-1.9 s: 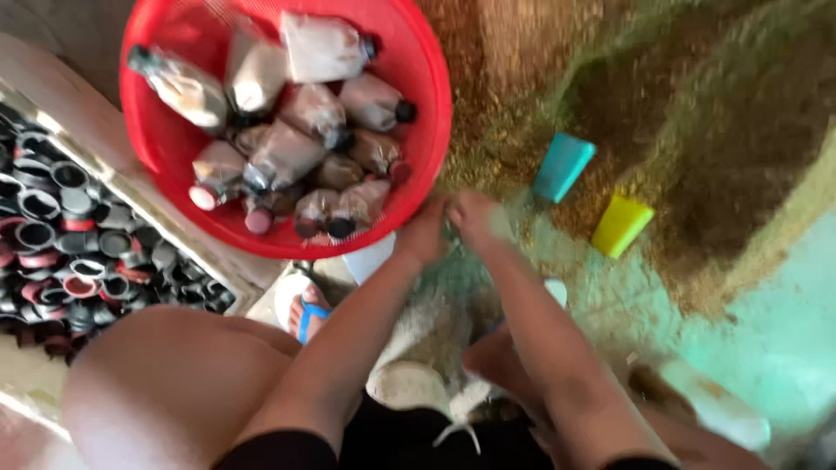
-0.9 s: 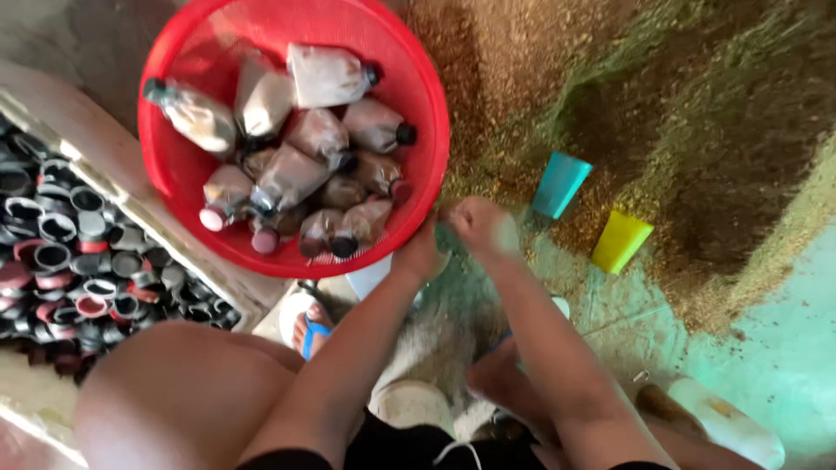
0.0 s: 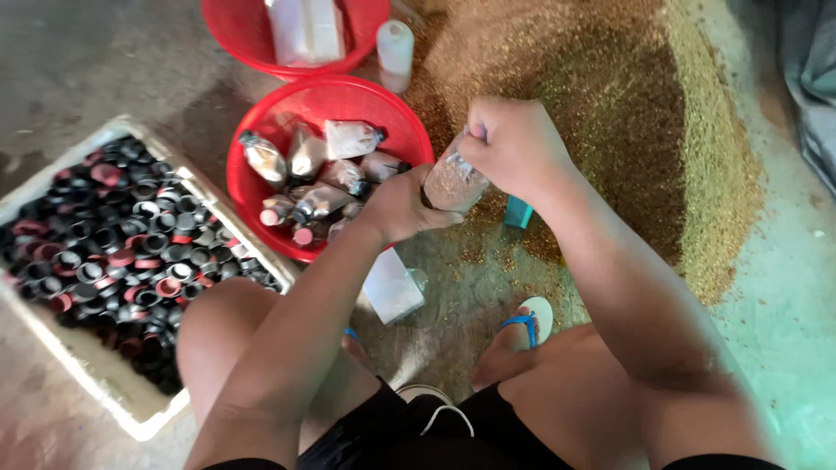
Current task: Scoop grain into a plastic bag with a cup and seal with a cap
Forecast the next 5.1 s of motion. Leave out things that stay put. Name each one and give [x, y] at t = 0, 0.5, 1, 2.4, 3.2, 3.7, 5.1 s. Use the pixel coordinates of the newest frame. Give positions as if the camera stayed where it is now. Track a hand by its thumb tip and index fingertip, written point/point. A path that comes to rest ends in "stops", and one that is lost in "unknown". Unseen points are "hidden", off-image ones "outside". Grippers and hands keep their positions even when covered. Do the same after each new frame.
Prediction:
clear plastic bag of grain: [456, 180] [428, 197] [404, 191] [414, 179] [441, 206] [448, 222] [440, 207]
left hand: [459, 222]/[447, 183] [462, 221]/[437, 153] [429, 209]/[408, 170] [414, 152]/[420, 159] [442, 200]/[447, 206] [441, 196]/[446, 185] [469, 214]/[460, 168]
right hand: [465, 139]/[486, 144] [406, 164]/[437, 165] [388, 196]/[390, 185] [443, 179]/[443, 130] [424, 210]/[420, 180] [439, 189]/[422, 183] [449, 175]/[441, 187]

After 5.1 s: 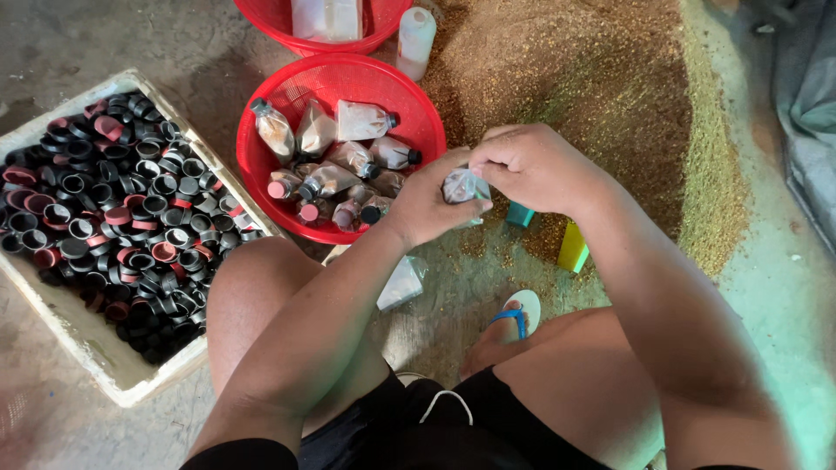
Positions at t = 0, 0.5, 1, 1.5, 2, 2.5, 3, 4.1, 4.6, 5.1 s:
clear plastic bag of grain: [466, 193] [445, 180] [437, 176] [430, 160] [431, 180] [447, 178] [447, 176] [459, 189] [479, 195] [448, 238]
left hand: [494, 204]/[487, 157] [438, 143]/[443, 146] [429, 134]/[439, 145] [410, 115]/[428, 125] [423, 129]/[427, 145] [440, 127]/[436, 146] [437, 120]/[433, 139] [464, 169]/[457, 168] [487, 191]/[488, 170] [436, 270]/[430, 258]
right hand: [482, 161]/[472, 173] [486, 167]/[476, 140] [433, 208]/[447, 190] [452, 192]/[439, 212] [433, 206]/[430, 195] [421, 212]/[417, 199] [425, 213]/[425, 193] [427, 222]/[460, 180] [473, 209]/[469, 201] [458, 217]/[461, 201]

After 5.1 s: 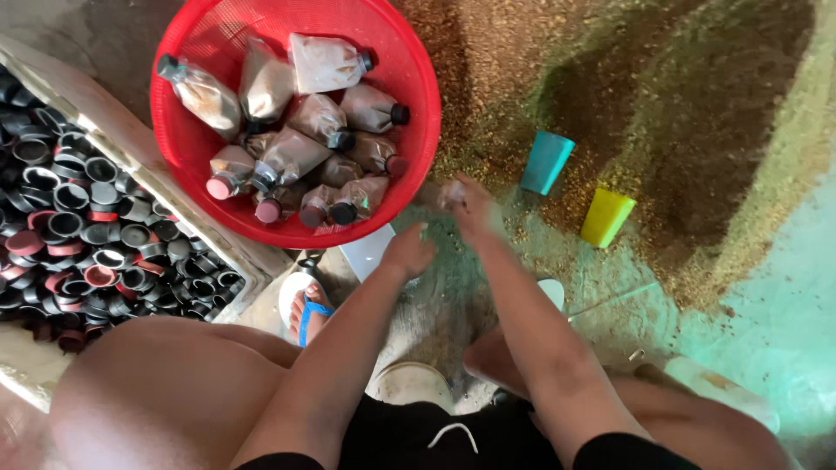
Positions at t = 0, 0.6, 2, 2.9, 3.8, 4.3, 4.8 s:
clear plastic bag of grain: [445, 209] [447, 203] [450, 195] [454, 192] [456, 226] [421, 208] [429, 215]
left hand: [433, 244]/[426, 226] [434, 233]/[419, 211] [439, 213]/[438, 185] [466, 217]/[448, 171] [470, 218]/[459, 198] [430, 173]/[430, 179] [446, 192]/[452, 191]
right hand: [455, 190]/[459, 167] [458, 191]/[452, 171] [466, 181]/[461, 173] [463, 175]/[458, 166] [465, 231]/[456, 211] [380, 294]/[400, 188] [418, 259]/[412, 203]

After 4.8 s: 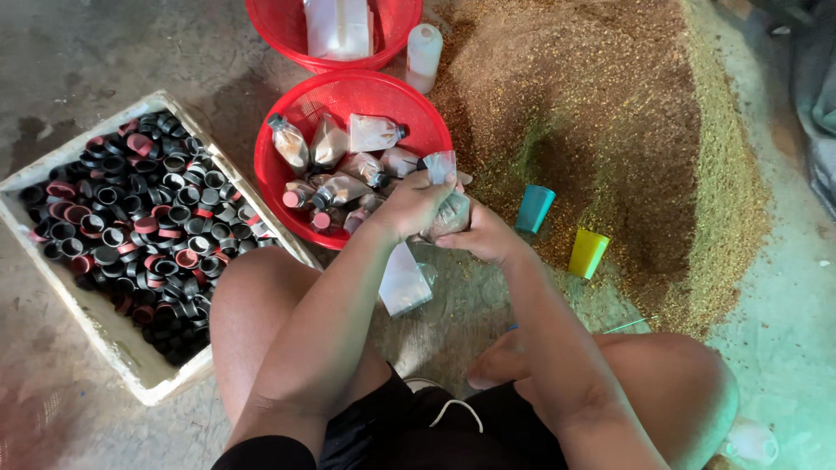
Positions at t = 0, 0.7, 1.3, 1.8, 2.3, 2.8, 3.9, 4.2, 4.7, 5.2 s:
clear plastic bag of grain: [448, 206] [460, 217] [467, 215] [461, 207] [461, 209] [466, 200] [475, 230] [481, 227] [446, 208] [416, 181]
left hand: [462, 175]/[465, 186] [475, 177]/[470, 193] [484, 179]/[488, 183] [487, 218]/[478, 185] [479, 188]/[482, 196] [489, 230]/[480, 191] [491, 227]/[489, 216] [485, 215]/[488, 214] [458, 210]/[448, 209] [421, 194]/[422, 186]
right hand: [438, 247]/[435, 207] [432, 250]/[439, 218] [431, 236]/[470, 192] [435, 230]/[436, 214] [434, 234]/[447, 203] [443, 228]/[444, 198] [480, 201]/[481, 197] [493, 196]/[483, 192] [426, 207]/[429, 194] [399, 191]/[400, 170]

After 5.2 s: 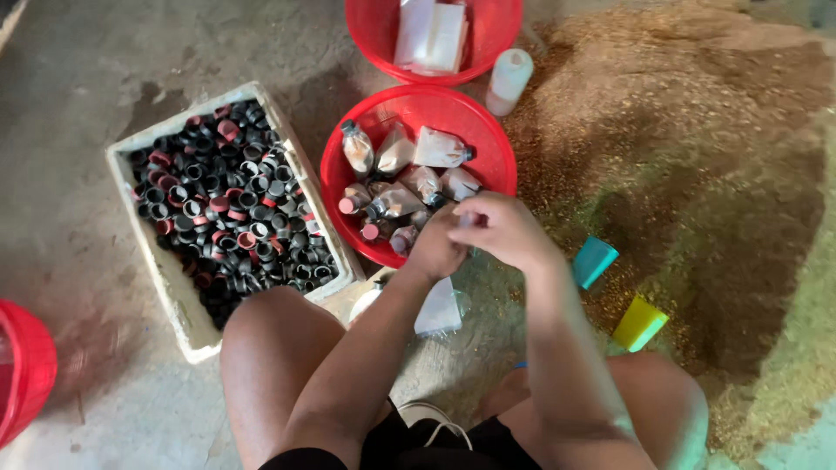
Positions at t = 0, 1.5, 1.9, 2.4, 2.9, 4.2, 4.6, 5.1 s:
clear plastic bag of grain: [469, 225] [277, 243] [278, 257] [288, 249] [343, 251] [338, 274] [337, 282] [339, 284]
black plastic cap ring: hidden hidden hidden [326, 263] [331, 234] [328, 271] stops
left hand: [472, 237]/[475, 227] [278, 247]/[277, 238] [279, 267]/[273, 256] [292, 255]/[286, 246] [339, 253]/[348, 243] [351, 278]/[342, 245] [349, 274]/[338, 251] [346, 271]/[340, 249]
right hand: [449, 235]/[455, 213] [338, 247]/[329, 245] [327, 264]/[319, 269] [320, 265]/[325, 260] [331, 237]/[336, 224] [334, 260]/[331, 258] [324, 262]/[326, 265] [335, 273]/[333, 275]

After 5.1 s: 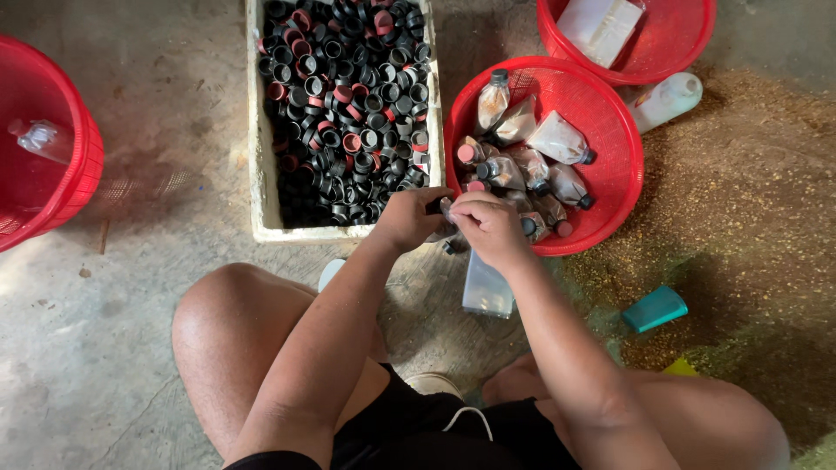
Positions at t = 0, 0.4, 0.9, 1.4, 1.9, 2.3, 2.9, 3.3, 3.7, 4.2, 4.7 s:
left hand: [452, 215]/[451, 191] [447, 219]/[447, 195] [440, 219]/[453, 195] [450, 228]/[444, 203] [445, 211]/[446, 198] [442, 199]/[441, 189] [459, 219]/[446, 201] [449, 227]/[451, 194] [443, 215]/[440, 192] stops
right hand: [454, 211]/[452, 212] [451, 210]/[448, 210] [455, 206]/[461, 215] [454, 213]/[454, 212] [449, 200]/[459, 199] [450, 210]/[446, 205] [444, 221]/[444, 203] [436, 223]/[439, 208] [438, 219]/[435, 200] [445, 218]/[438, 199] [444, 210]/[437, 193]

